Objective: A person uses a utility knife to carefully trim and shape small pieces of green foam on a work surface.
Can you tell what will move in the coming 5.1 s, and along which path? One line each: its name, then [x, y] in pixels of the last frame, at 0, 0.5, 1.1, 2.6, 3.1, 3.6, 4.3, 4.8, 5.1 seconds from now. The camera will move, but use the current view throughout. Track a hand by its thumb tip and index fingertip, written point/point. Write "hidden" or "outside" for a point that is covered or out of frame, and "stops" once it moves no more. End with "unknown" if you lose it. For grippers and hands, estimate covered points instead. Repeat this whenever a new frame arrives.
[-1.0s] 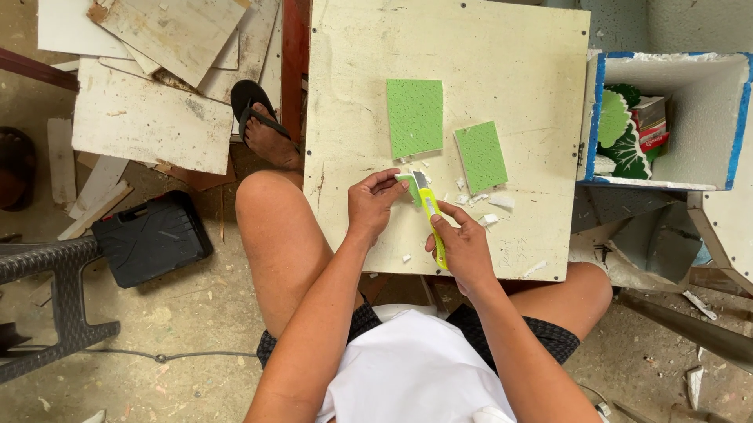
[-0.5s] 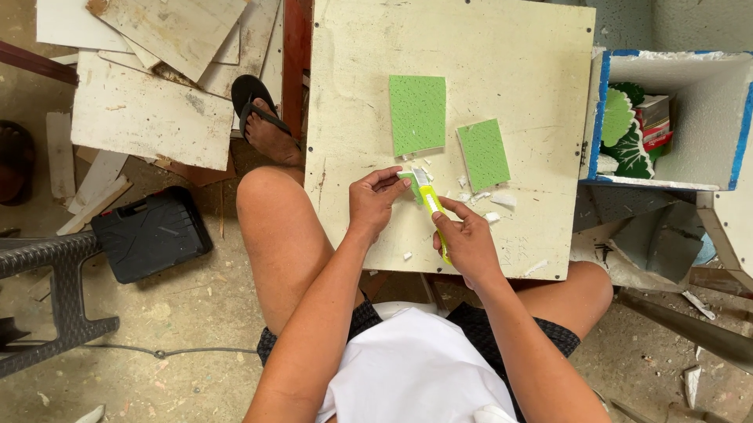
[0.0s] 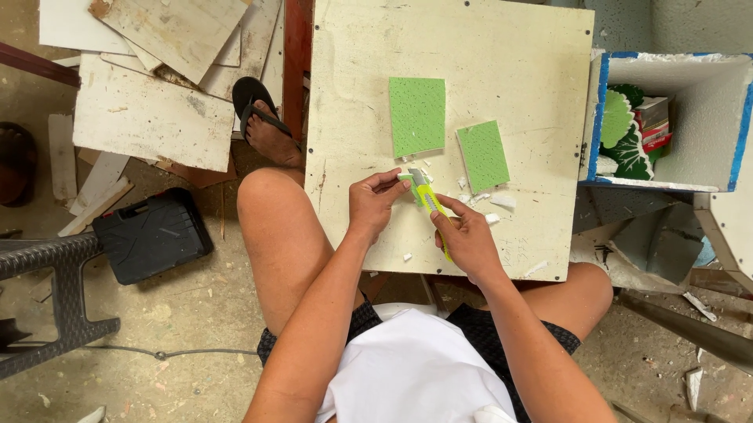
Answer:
yellow utility knife: [432, 207] [431, 211] [424, 212] [436, 206] [426, 207] [426, 205] [449, 199] [425, 207] [425, 207]
right hand: [435, 215]/[434, 199] [435, 227]/[430, 202] [430, 231]/[425, 203] [438, 220]/[439, 204] [431, 216]/[427, 204] [430, 216]/[428, 203] [450, 216]/[454, 193] [429, 223]/[427, 199] [428, 221]/[427, 198]

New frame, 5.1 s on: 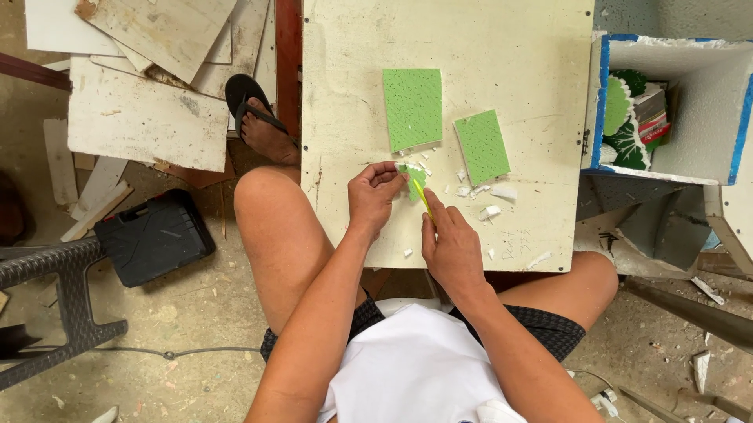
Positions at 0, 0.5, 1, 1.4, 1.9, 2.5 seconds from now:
yellow utility knife: [425, 202] [444, 193] [430, 204] stops
right hand: [427, 217]/[426, 193] [447, 211]/[451, 190] [429, 218]/[433, 196] [427, 218]/[428, 196] [428, 212]/[431, 193] [430, 210]/[424, 203]

